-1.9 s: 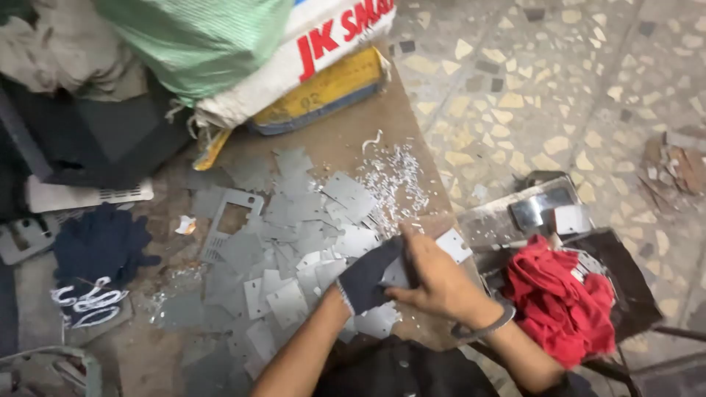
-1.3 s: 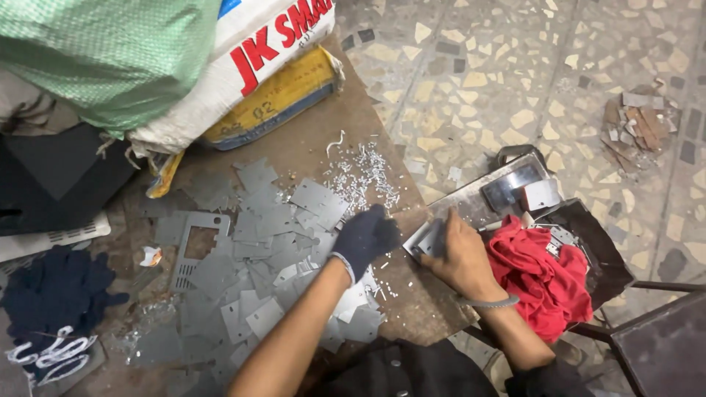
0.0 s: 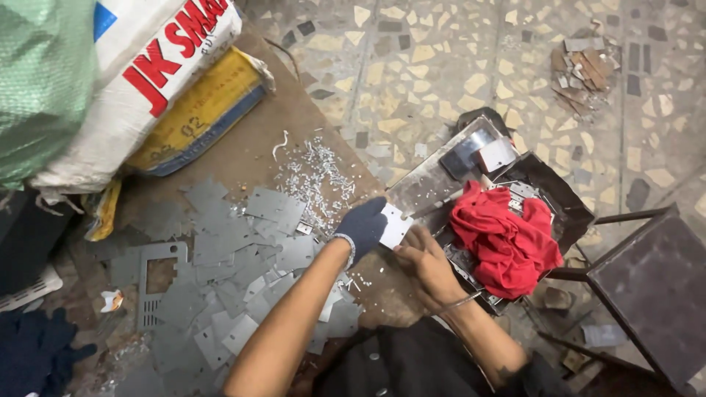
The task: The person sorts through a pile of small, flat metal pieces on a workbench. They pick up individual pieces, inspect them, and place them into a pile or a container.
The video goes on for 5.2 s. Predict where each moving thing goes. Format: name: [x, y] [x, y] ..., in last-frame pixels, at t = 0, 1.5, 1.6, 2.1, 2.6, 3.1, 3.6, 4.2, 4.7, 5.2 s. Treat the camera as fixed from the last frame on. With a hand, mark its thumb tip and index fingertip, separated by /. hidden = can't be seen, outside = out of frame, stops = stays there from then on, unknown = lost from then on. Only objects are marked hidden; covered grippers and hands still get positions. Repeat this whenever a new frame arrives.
stack of notched metal plates: [392, 226] [401, 242] stops
handful of grey metal plates: hidden hidden hidden hidden hidden hidden [158, 282] [151, 324] [153, 323] [136, 333]
pile of loose metal plates: [248, 270] [277, 285] [272, 283] [265, 291] [250, 260] [245, 265] [246, 279] stops
flat grey metal plate: hidden hidden hidden hidden hidden [245, 269] [258, 253] hidden hidden hidden
left hand: [380, 215]/[384, 200] [262, 326]/[211, 266] [257, 369]/[219, 289] [256, 367]/[221, 323] [233, 263]/[203, 244] [231, 298]/[193, 263] [204, 282]/[146, 260] [182, 310]/[137, 289] [185, 314]/[154, 290] [107, 326]/[106, 312]
right hand: [399, 250]/[399, 221] [286, 322]/[276, 247] [290, 340]/[260, 264] [306, 376]/[255, 330] [284, 305]/[241, 245] [264, 275]/[245, 255] [271, 243]/[263, 226] [219, 284]/[208, 270] [158, 317]/[126, 306] [213, 270]/[220, 258]

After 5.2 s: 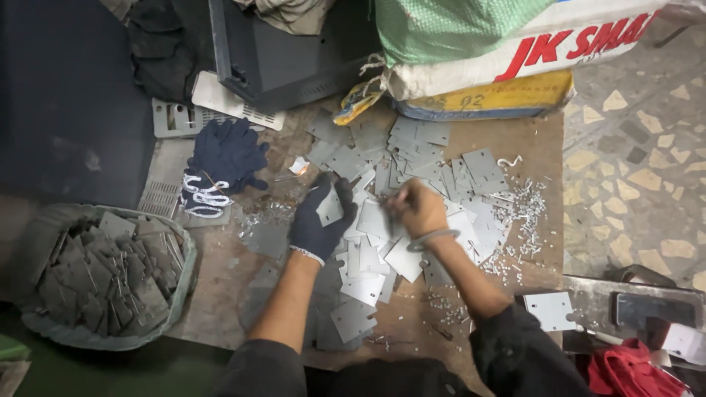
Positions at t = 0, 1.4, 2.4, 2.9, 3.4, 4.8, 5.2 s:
handful of grey metal plates: [330, 206] [325, 211] [350, 210] [329, 218] [326, 213] [327, 210] [324, 216]
left hand: [321, 187]/[325, 177] [353, 211]/[341, 205] [373, 225]/[363, 190] [320, 201]/[319, 186] [316, 198]/[314, 180] [313, 189]/[323, 184] [313, 193]/[313, 186]
right hand: [390, 206]/[401, 201] [380, 229]/[385, 200] [401, 208]/[382, 192] [381, 243]/[385, 195] [371, 231]/[382, 202] [377, 213]/[380, 198] [371, 225]/[371, 211]

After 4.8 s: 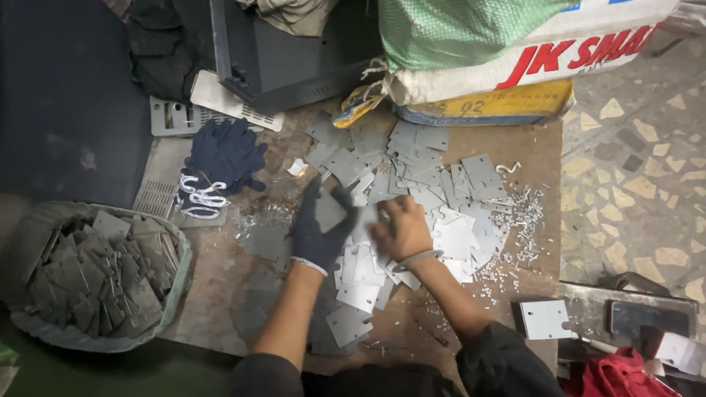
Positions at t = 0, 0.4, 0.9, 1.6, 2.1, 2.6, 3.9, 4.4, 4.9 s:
handful of grey metal plates: [329, 212] [325, 218] [337, 219] [323, 218] [344, 223] [326, 223] [324, 213] [315, 211] [366, 211]
left hand: [315, 190]/[325, 185] [314, 194]/[315, 187] [344, 211]/[342, 194] [329, 210]/[322, 186] [343, 210]/[352, 192] [315, 204]/[320, 192] [311, 197]/[315, 190] [306, 197]/[307, 190] [347, 185]/[378, 184]
right hand: [379, 215]/[382, 199] [373, 227]/[373, 213] [373, 212]/[374, 197] [387, 211]/[395, 210] [384, 233]/[361, 224] [379, 234]/[392, 226] [365, 218]/[359, 207] [372, 210]/[375, 186] [366, 199]/[377, 198]

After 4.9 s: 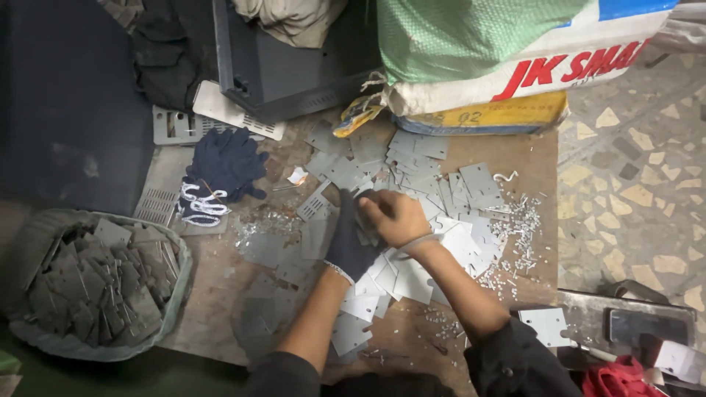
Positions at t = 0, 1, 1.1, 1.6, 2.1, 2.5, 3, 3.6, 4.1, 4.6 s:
handful of grey metal plates: [365, 218] [410, 212] [410, 214] [430, 219] [400, 221] [393, 220] [390, 220] [403, 223] [417, 223] [401, 222]
flat grey metal plate: hidden hidden [454, 235] [461, 204] hidden hidden hidden hidden hidden hidden
flat grey metal plate: hidden hidden hidden hidden [455, 223] [463, 223] [567, 199] [458, 213] hidden hidden
left hand: [345, 192]/[376, 191] [406, 184]/[410, 188] [405, 188]/[410, 190] [454, 224]/[444, 195] [397, 197]/[394, 189] [391, 199]/[390, 190] [387, 197]/[387, 190] [397, 199]/[404, 189] [434, 239]/[434, 217] [396, 202]/[401, 192]
right hand: [365, 206]/[376, 206] [451, 251]/[477, 205] [452, 256]/[469, 208] [488, 204]/[482, 205] [460, 240]/[476, 215] [479, 224]/[481, 230] [568, 214]/[560, 218] [476, 218]/[483, 211] [471, 183]/[481, 182] [489, 187]/[501, 174]

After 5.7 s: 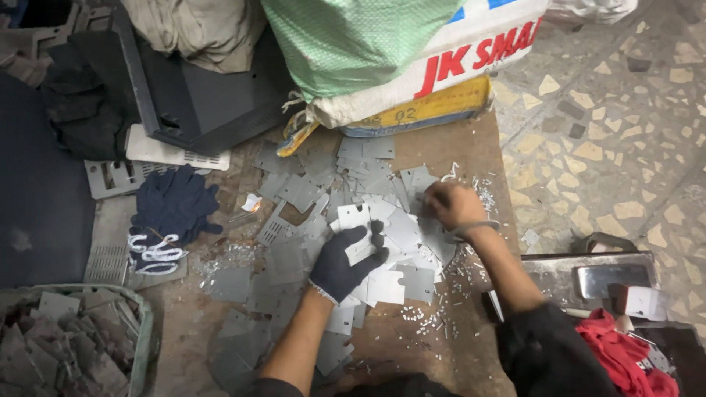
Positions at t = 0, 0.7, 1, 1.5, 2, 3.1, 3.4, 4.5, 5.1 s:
stack of notched metal plates: [495, 304] [495, 304] [495, 304] [495, 304] [495, 304] [495, 304] [495, 304] [532, 301] [520, 293]
handful of grey metal plates: [355, 233] [368, 242] [370, 252] [384, 251] [409, 258] [531, 284] [529, 284] hidden hidden
left hand: [367, 243]/[376, 230] [357, 219]/[368, 206] [348, 214]/[386, 225] [364, 216]/[401, 223] [397, 231]/[420, 230] [493, 258]/[494, 259] [498, 259]/[498, 262] [538, 289]/[541, 282] [514, 267]/[540, 271]
right hand: [426, 206]/[429, 189] [377, 236]/[383, 227] [371, 286]/[365, 213] [380, 289]/[386, 216] [399, 291]/[415, 218] [511, 298]/[566, 263] [505, 297]/[566, 263] [553, 309]/[539, 296] [545, 279]/[541, 272]

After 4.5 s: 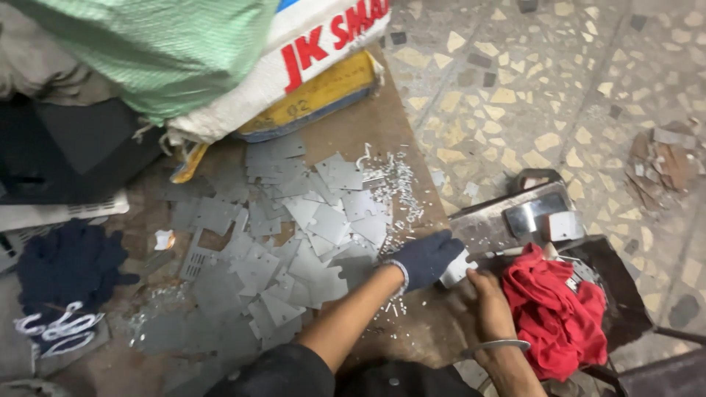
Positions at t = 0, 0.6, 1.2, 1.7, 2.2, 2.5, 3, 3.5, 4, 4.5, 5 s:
stack of notched metal plates: [456, 267] [443, 262] [441, 272] stops
handful of grey metal plates: hidden hidden hidden hidden hidden [297, 234] [316, 226] [257, 272] [256, 276] [241, 280] [214, 281]
pile of loose metal plates: [287, 243] [287, 243] [287, 243] [283, 228] [282, 266] [266, 280] stops
left hand: [455, 256]/[459, 246] [428, 241]/[452, 239] [329, 196]/[326, 191] [291, 175]/[283, 148] [288, 266]/[278, 250] [252, 260]/[231, 234] [255, 260]/[250, 233] [214, 251]/[250, 237] [210, 253]/[260, 236] [234, 267]/[233, 253] [192, 262]/[194, 253]
right hand: [470, 272]/[459, 261] [460, 244]/[458, 237] [370, 202]/[368, 186] [302, 210]/[300, 169] [303, 233]/[307, 209] [295, 246]/[303, 218] [339, 215]/[336, 224] [315, 233]/[327, 210] [276, 261]/[274, 260] [301, 251]/[295, 197] [318, 298]/[319, 294]

